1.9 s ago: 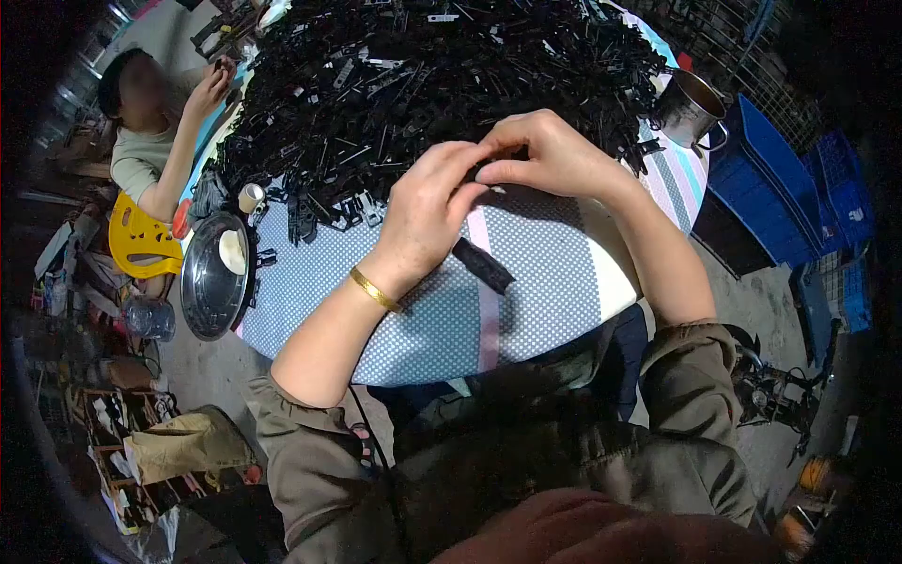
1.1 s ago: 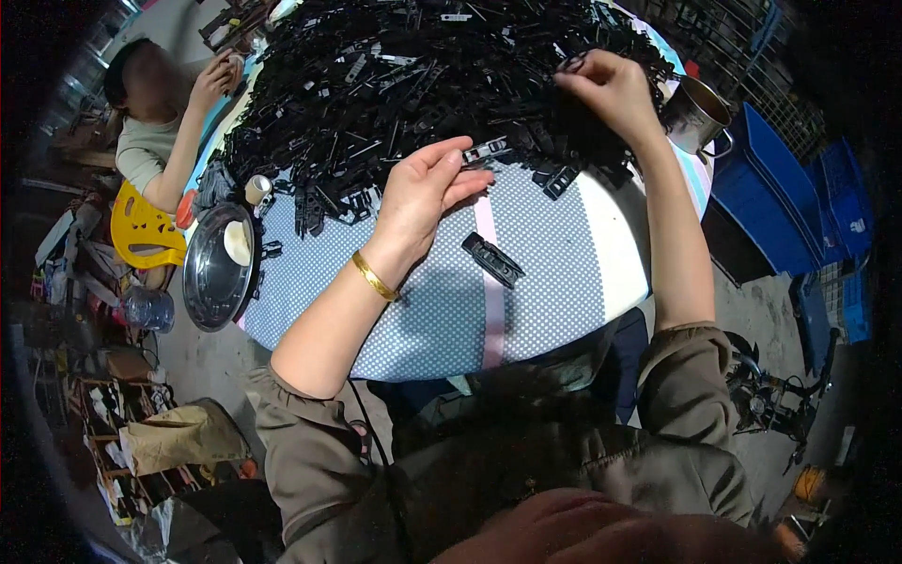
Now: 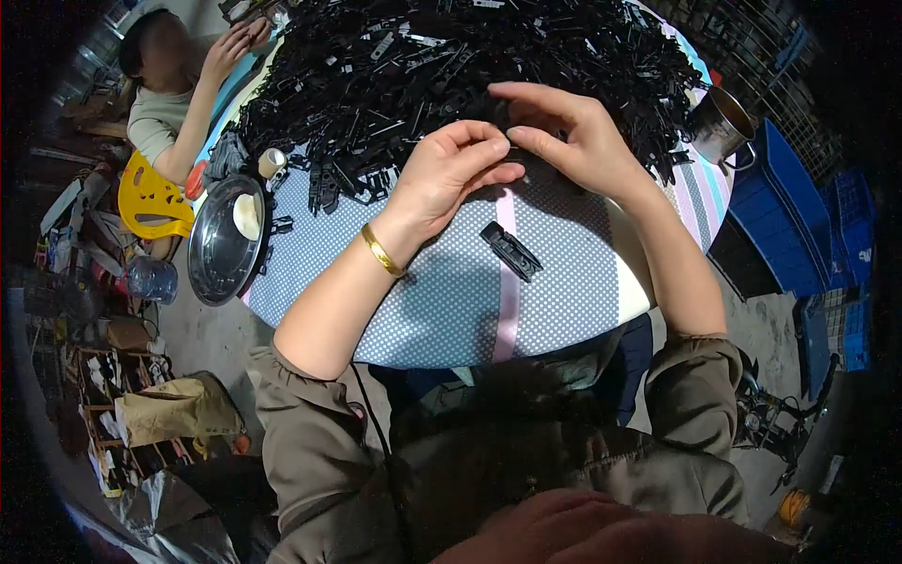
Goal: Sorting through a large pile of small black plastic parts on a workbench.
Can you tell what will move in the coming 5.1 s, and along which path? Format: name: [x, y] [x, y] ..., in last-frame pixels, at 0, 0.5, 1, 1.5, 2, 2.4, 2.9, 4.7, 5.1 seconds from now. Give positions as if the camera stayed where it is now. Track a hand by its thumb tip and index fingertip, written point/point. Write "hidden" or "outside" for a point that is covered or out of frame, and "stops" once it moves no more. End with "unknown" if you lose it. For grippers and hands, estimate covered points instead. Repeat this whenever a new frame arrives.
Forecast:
black plastic clip: [510, 145] [506, 127] [492, 133] [510, 142] [519, 153] [516, 151] [503, 143] [495, 143] [488, 141]
left hand: [496, 138]/[502, 135] [470, 126]/[485, 117] [469, 129]/[482, 113] [489, 139]/[491, 114] [496, 150]/[504, 137] [490, 143]/[500, 136] [479, 136]/[488, 130] [480, 138]/[491, 125] [485, 148]/[485, 120]
right hand: [517, 132]/[500, 88] [534, 119]/[531, 115] [515, 117]/[527, 119] [534, 101]/[564, 112] [612, 61]/[618, 63] [581, 67]/[575, 55] [585, 115]/[572, 85] [517, 142]/[515, 131] [514, 136]/[513, 125]

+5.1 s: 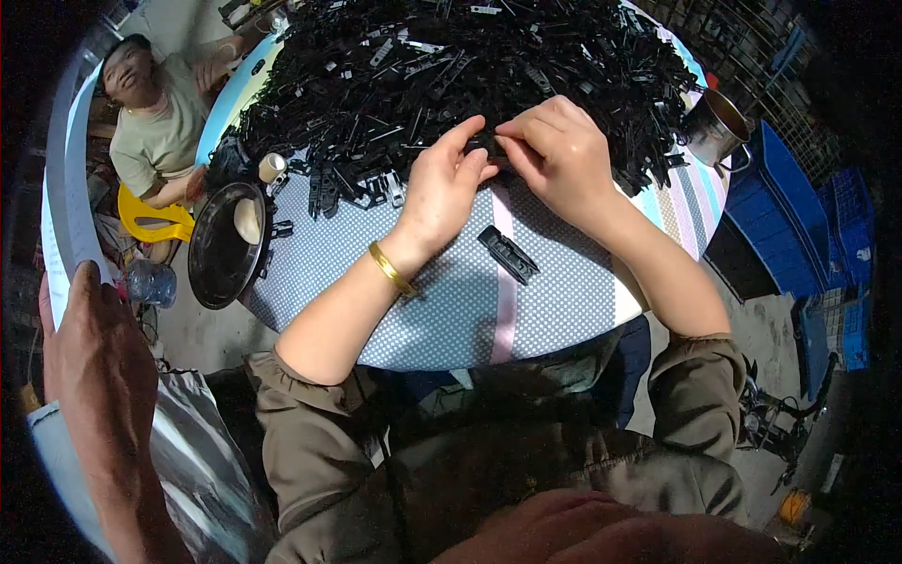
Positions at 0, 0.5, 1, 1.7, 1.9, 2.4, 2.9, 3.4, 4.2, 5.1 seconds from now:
black plastic clip: [486, 145] [475, 137] [544, 209] [547, 272] stops
black plastic clip: hidden hidden hidden hidden hidden [535, 191] [526, 176] [510, 160] [481, 141] [503, 150]
left hand: [484, 152]/[483, 124] [487, 141]/[482, 107] [531, 207]/[547, 180] [502, 166]/[508, 139] [504, 158]/[511, 150] [526, 196]/[541, 180] [512, 172]/[523, 150] [489, 152]/[504, 139] [464, 131]/[483, 121] [481, 141]/[494, 128]
right hand: [512, 141]/[511, 130] [506, 137]/[493, 118] [623, 54]/[594, 51] [606, 87]/[608, 70] [624, 63]/[626, 50] [592, 24]/[577, 9] [545, 87]/[539, 69] [564, 74]/[569, 64] [508, 143]/[497, 128] [589, 186]/[571, 161]

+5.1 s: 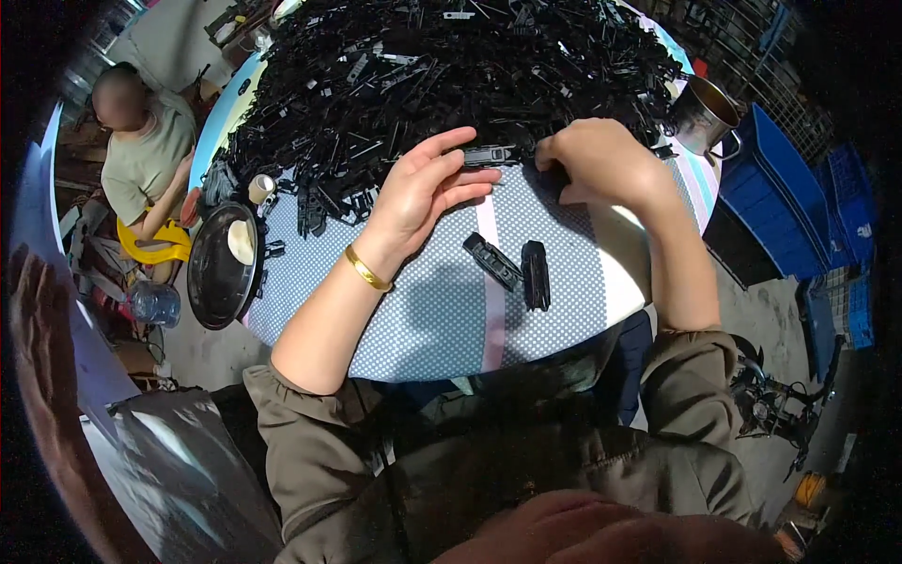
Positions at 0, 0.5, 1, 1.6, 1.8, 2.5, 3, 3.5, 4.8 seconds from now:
black plastic clip: [488, 155] [510, 178] [483, 159] [480, 150] [464, 141] [512, 232] stops
black plastic clip: hidden hidden hidden hidden hidden hidden hidden [565, 131] [502, 152]
left hand: [459, 150]/[474, 135] [484, 173]/[504, 165] [462, 158]/[485, 145] [461, 149]/[472, 133] [455, 141]/[457, 113] [527, 235]/[532, 221] outside [560, 178]/[549, 163] [497, 161]/[511, 145]
right hand: [574, 187]/[554, 162] [565, 73]/[569, 52] [510, 138]/[491, 103] [493, 164]/[471, 132] [488, 148]/[469, 128] [573, 69]/[574, 49] [566, 74]/[569, 56] [573, 65]/[577, 52] [575, 11]/outside

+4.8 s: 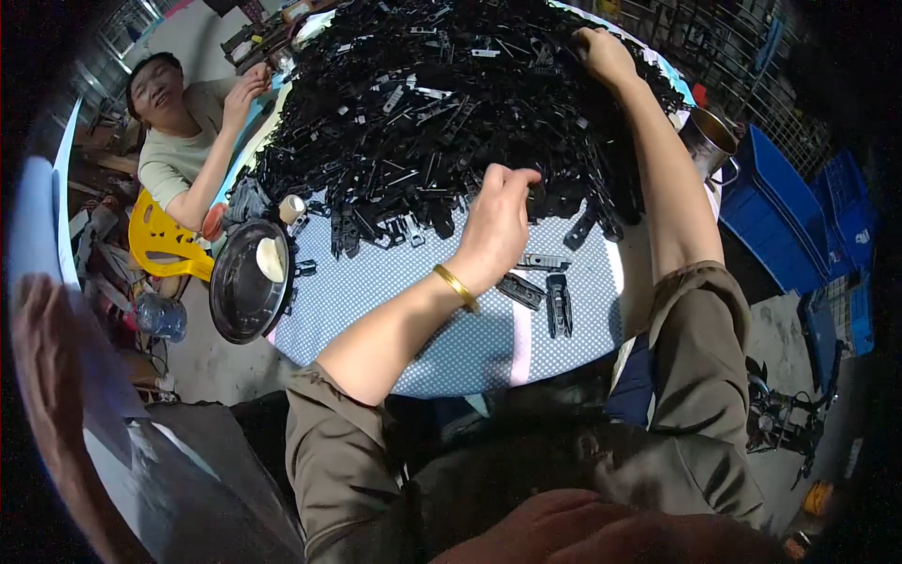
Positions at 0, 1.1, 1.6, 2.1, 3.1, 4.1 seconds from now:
black plastic clip: [527, 183] [518, 156] [519, 164] [514, 157] [532, 223] [499, 191]
left hand: [523, 191]/[536, 177] [491, 149]/[491, 144] [496, 153]/[501, 147] [507, 157]/[506, 136] [521, 217]/[530, 208] [491, 198]/[492, 174]
right hand: [588, 48]/[575, 34] [544, 146]/[534, 136] [542, 152]/[532, 145] [535, 159]/[519, 140] [566, 170]/[574, 157] [508, 195]/[519, 177]

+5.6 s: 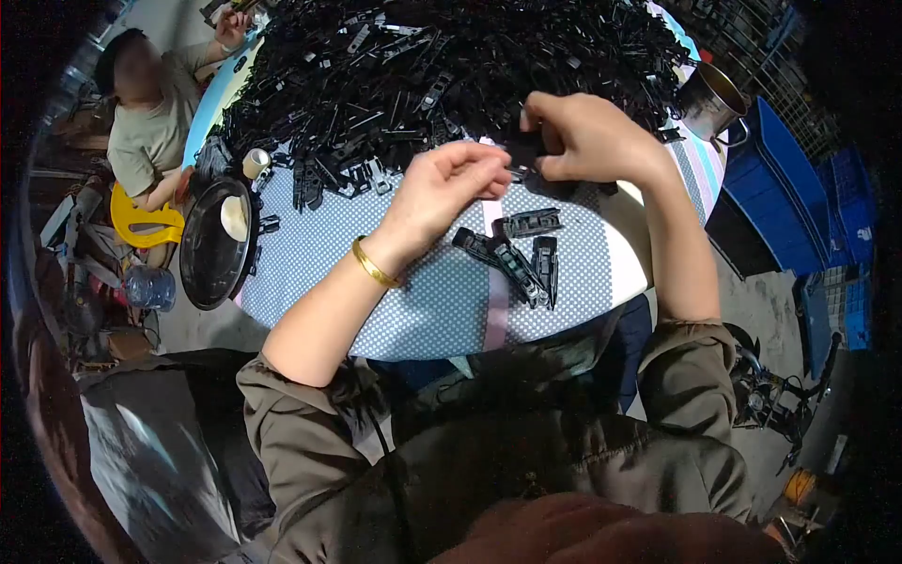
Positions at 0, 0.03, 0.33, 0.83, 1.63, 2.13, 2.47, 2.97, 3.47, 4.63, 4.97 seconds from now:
black plastic clip: [516, 172] [513, 167] [463, 124] [476, 145] [463, 133] [456, 132] [494, 155] [476, 128] [466, 124] [498, 226] [502, 233]
left hand: [499, 170]/[512, 166] [489, 160]/[501, 157] [463, 128]/[480, 120] [473, 151]/[471, 131] [446, 136]/[462, 121] [439, 122]/[465, 103] [471, 141]/[483, 127] [453, 137]/[461, 115] [444, 133]/[449, 110] [512, 199]/[523, 197] [452, 121]/[487, 138]
right hand: [553, 157]/[541, 121] [554, 155]/[541, 118] [483, 150]/[485, 118] [514, 93]/[518, 65] [503, 144]/[486, 128] [484, 146]/[473, 124] [551, 71]/[549, 49] [505, 116]/[503, 109] [489, 126]/[498, 126] [571, 187]/[548, 168] [502, 132]/[487, 110]

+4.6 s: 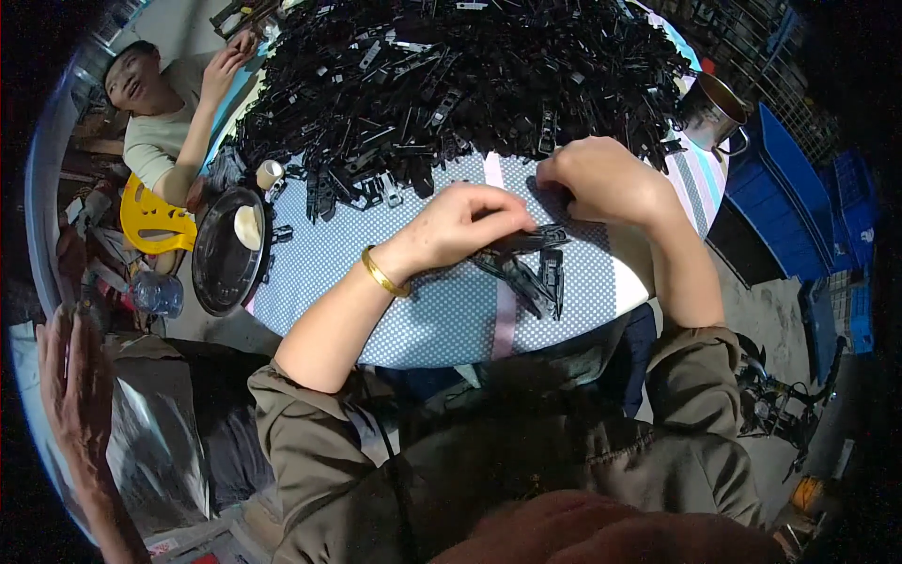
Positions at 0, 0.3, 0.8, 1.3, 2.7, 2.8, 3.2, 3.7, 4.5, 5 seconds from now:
black plastic clip: hidden [496, 143] [485, 147] [515, 181] [525, 195] [521, 192] [512, 178] [475, 146] [472, 149] [505, 171]
left hand: [518, 211]/[529, 209] [461, 136]/[494, 152] [469, 148]/[488, 144] [495, 173]/[509, 169] [510, 186]/[522, 180] [505, 181]/[517, 175] [492, 169]/[505, 163] [456, 140]/[474, 132] [459, 146]/[470, 127] [493, 169]/[500, 144]
right hand: [575, 199]/[553, 181] [508, 147]/[494, 125] [546, 76]/[559, 57] [581, 21]/[580, 4] [527, 50]/[515, 34] [535, 71]/[520, 55] [560, 81]/[550, 61] [505, 138]/[490, 95] [499, 160]/[484, 134] [603, 50]/[600, 44]

